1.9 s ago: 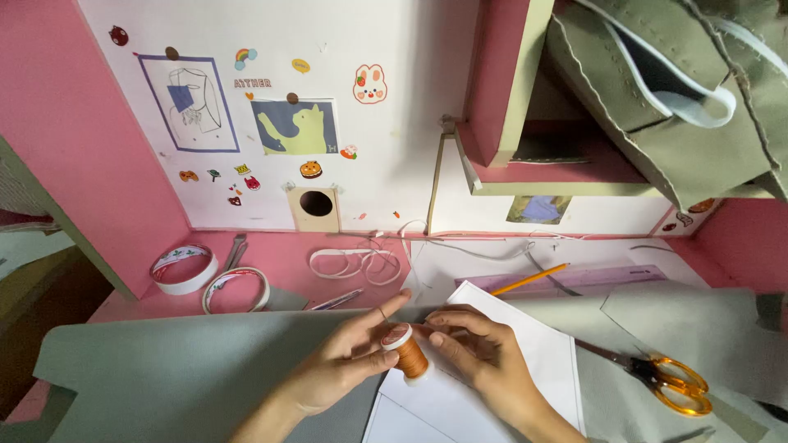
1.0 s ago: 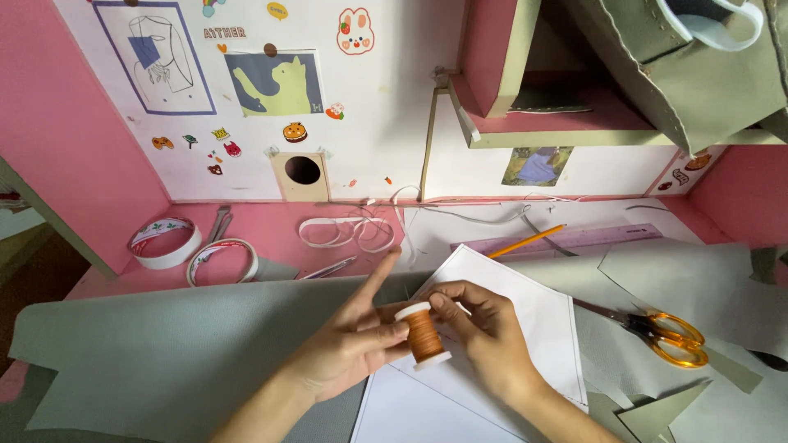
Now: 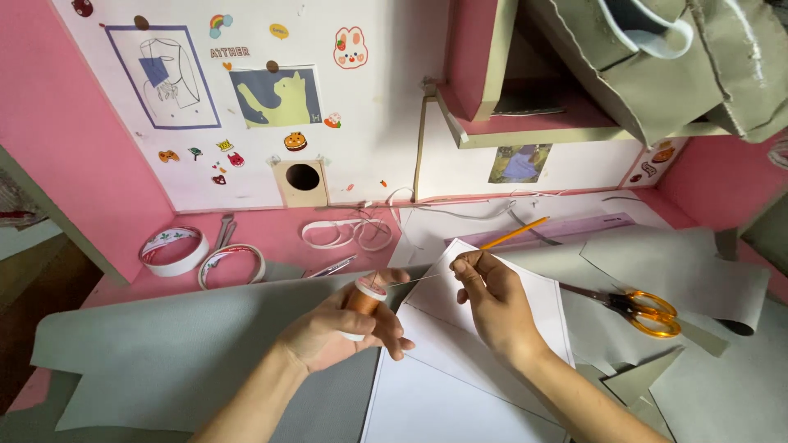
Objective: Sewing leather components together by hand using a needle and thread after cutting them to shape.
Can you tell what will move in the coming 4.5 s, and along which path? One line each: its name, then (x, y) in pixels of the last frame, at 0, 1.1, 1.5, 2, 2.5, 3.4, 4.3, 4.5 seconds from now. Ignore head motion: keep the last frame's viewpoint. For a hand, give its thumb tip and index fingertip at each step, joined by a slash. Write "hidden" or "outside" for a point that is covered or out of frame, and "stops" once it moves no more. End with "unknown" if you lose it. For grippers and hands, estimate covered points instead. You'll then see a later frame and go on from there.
spool of orange thread: (361, 308) (387, 341) (395, 340) (382, 339) (375, 328) (347, 328) (326, 311) (320, 298)
length of orange thread: (419, 279) (469, 334) (490, 354) (496, 353) (499, 372) (492, 395) (482, 373) (483, 366)
left hand: (372, 328)/(409, 282) (402, 320)/(418, 316) (412, 327)/(427, 321) (408, 313)/(412, 321) (406, 340)/(397, 325) (393, 343)/(371, 324) (353, 311)/(355, 298) (357, 307)/(342, 293)
right hand: (460, 263)/(454, 273) (584, 343)/(574, 358) (595, 349)/(600, 375) (619, 368)/(610, 387) (634, 391)/(623, 407) (631, 432)/outside (656, 438)/outside (656, 433)/outside

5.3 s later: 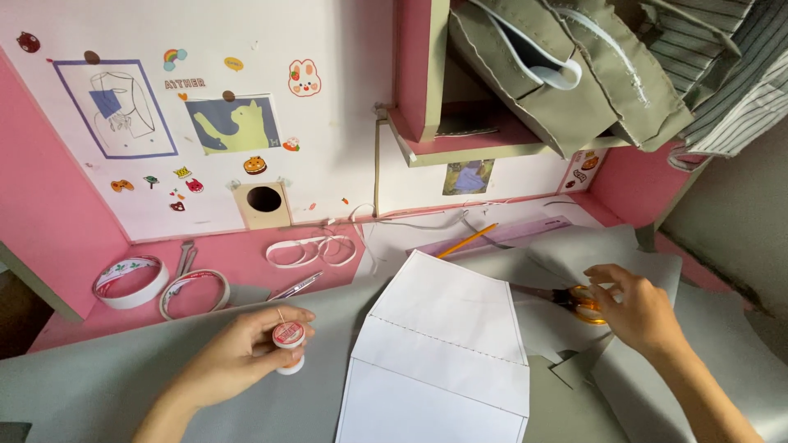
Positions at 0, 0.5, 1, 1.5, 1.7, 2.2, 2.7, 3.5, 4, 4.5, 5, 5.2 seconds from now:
spool of orange thread: (289, 346) (286, 350) (288, 351) (291, 351) (300, 351) (306, 347) (302, 355) (302, 360) (298, 366) (299, 370) (320, 353) (355, 349)
orange-handled scissors: (569, 299) (570, 301) (567, 352) (577, 346) (585, 327) (469, 326) (384, 331) (389, 415) (344, 408) (362, 385) (463, 298) (477, 297)
length of orange thread: (425, 345) (434, 320) (427, 329) (433, 339) (423, 357) (366, 390) (462, 375) (411, 368) (399, 367) (409, 375) stops
left hand: (301, 356)/(314, 323) (302, 371)/(296, 340) (304, 370)/(308, 324) (305, 364)/(299, 326) (311, 364)/(308, 325) (316, 369)/(311, 321) (311, 370)/(313, 332) (312, 378)/(312, 325) (308, 383)/(305, 325) (307, 392)/(304, 334) (323, 374)/(320, 313) (365, 366)/(353, 314)
right hand: (593, 288)/(588, 275) (608, 316)/(574, 280) (582, 351)/(574, 340) (608, 366)/(588, 359) (592, 344)/(594, 323) (450, 347)/(461, 315) (377, 358)/(380, 329) (367, 417)/outside (322, 399)/(323, 439) (332, 386)/(347, 409) (452, 305)/(447, 297) (374, 337)/(364, 321)

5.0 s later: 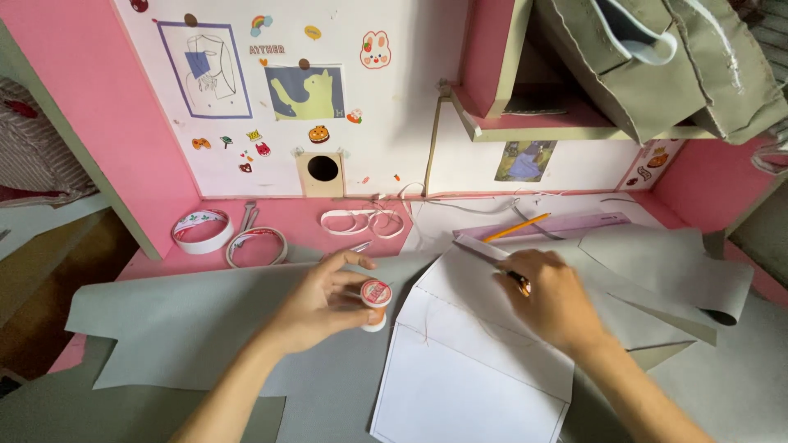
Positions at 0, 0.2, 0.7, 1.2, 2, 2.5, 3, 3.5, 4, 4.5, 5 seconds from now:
spool of orange thread: (376, 303) (411, 300) (296, 198) (303, 198) (313, 198) stops
length of orange thread: (462, 322) (462, 322) (461, 302) (456, 296) (433, 326) (442, 325) (427, 316) (421, 311) stops
sewing needle: hidden hidden hidden hidden (444, 281) (431, 286) (431, 287) stops
left hand: (375, 324)/(376, 269) (417, 319)/(409, 271) (304, 207)/(295, 193) (342, 202)/(345, 201) (390, 302)/(388, 305) (418, 275)/(416, 278) (424, 284)/(423, 262) stops
right hand: (501, 280)/(497, 272) (427, 294)/(417, 280) (485, 242)/(477, 249) (464, 254)/(455, 261) (443, 286)/(434, 284) (430, 298)/(425, 308) (431, 297)/(423, 312) (429, 302)/(422, 318) stops

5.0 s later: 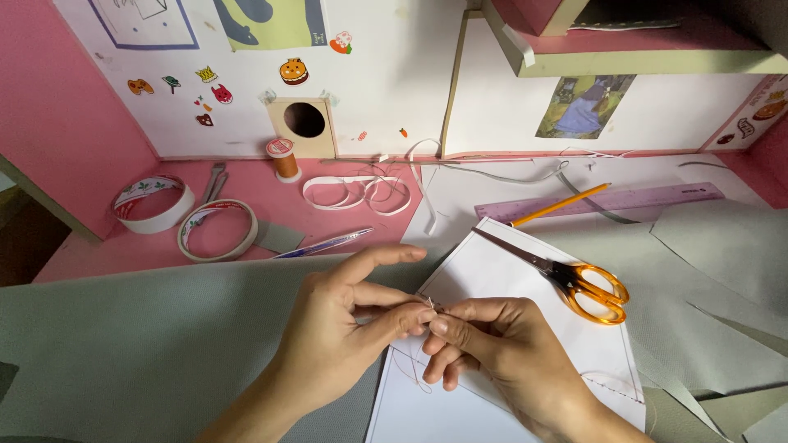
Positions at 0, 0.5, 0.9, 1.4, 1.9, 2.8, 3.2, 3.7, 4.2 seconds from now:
length of orange thread: (415, 372) (413, 373) (414, 372) (445, 378) (471, 332) (448, 246) (454, 226) (434, 263) (438, 302)
sewing needle: (431, 304) (431, 306) (429, 312) (428, 313) (452, 285) (495, 237) (587, 193) hidden hidden
left hand: (430, 309)/(429, 264) (427, 312)/(428, 262) (427, 312)/(431, 266) (423, 296)/(416, 271) (440, 323)/(435, 265) (376, 257)/(389, 260) (303, 250)/(310, 262) (369, 278)/(375, 282) (431, 308)/(437, 298)
right hand: (432, 321)/(424, 348) (431, 322)/(423, 348) (429, 327)/(417, 346) (437, 326)/(423, 326) (460, 291)/(452, 307) (526, 240)/(526, 254) (611, 214)/(606, 228) (578, 250)/(569, 196) (439, 311)/(427, 320)

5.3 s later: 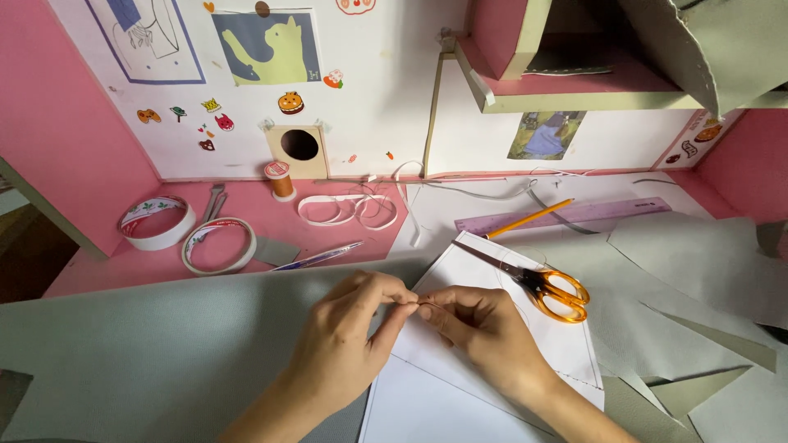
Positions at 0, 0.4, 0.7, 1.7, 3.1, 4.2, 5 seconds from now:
left hand: (409, 303)/(406, 298) (409, 306)/(407, 301) (402, 310)/(402, 305) (416, 319)/(420, 290) (416, 307)/(420, 302) (413, 308)/(416, 312) (408, 302)/(414, 301)
right hand: (421, 309)/(410, 314) (424, 310)/(413, 317) (419, 315)/(411, 321) (428, 306)/(427, 322) (432, 302)/(430, 308) (434, 307)/(433, 310) (426, 310)/(411, 316)

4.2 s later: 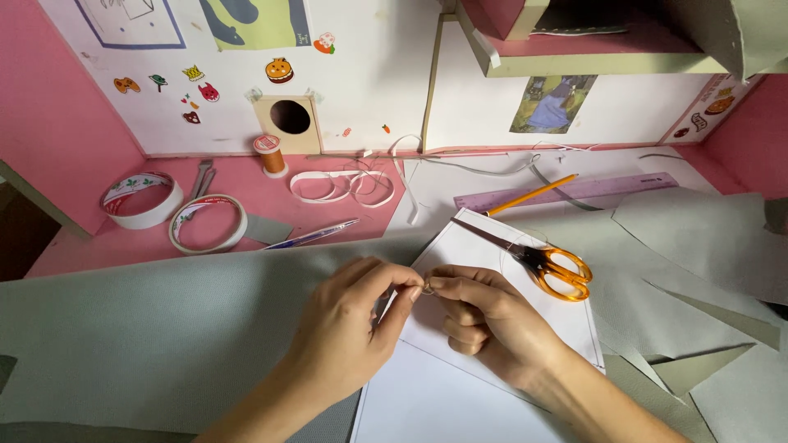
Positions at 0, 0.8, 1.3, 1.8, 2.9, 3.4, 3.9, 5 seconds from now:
length of orange thread: (426, 288) (418, 287) (417, 281) (411, 299) (423, 285) (420, 288) (423, 282) (414, 279)
left hand: (412, 287)/(416, 291) (407, 281)/(414, 280) (395, 273)/(411, 257) (430, 321)/(427, 337) (409, 290)/(418, 289) (407, 285)/(418, 286) (404, 288)/(413, 280) (398, 309)/(415, 267)
right hand: (434, 287)/(433, 289) (426, 289)/(410, 295) (427, 285)/(416, 293) (424, 302)/(415, 304) (427, 292)/(413, 300) (425, 289)/(410, 301) (425, 290)/(410, 294) (429, 288)/(415, 288)

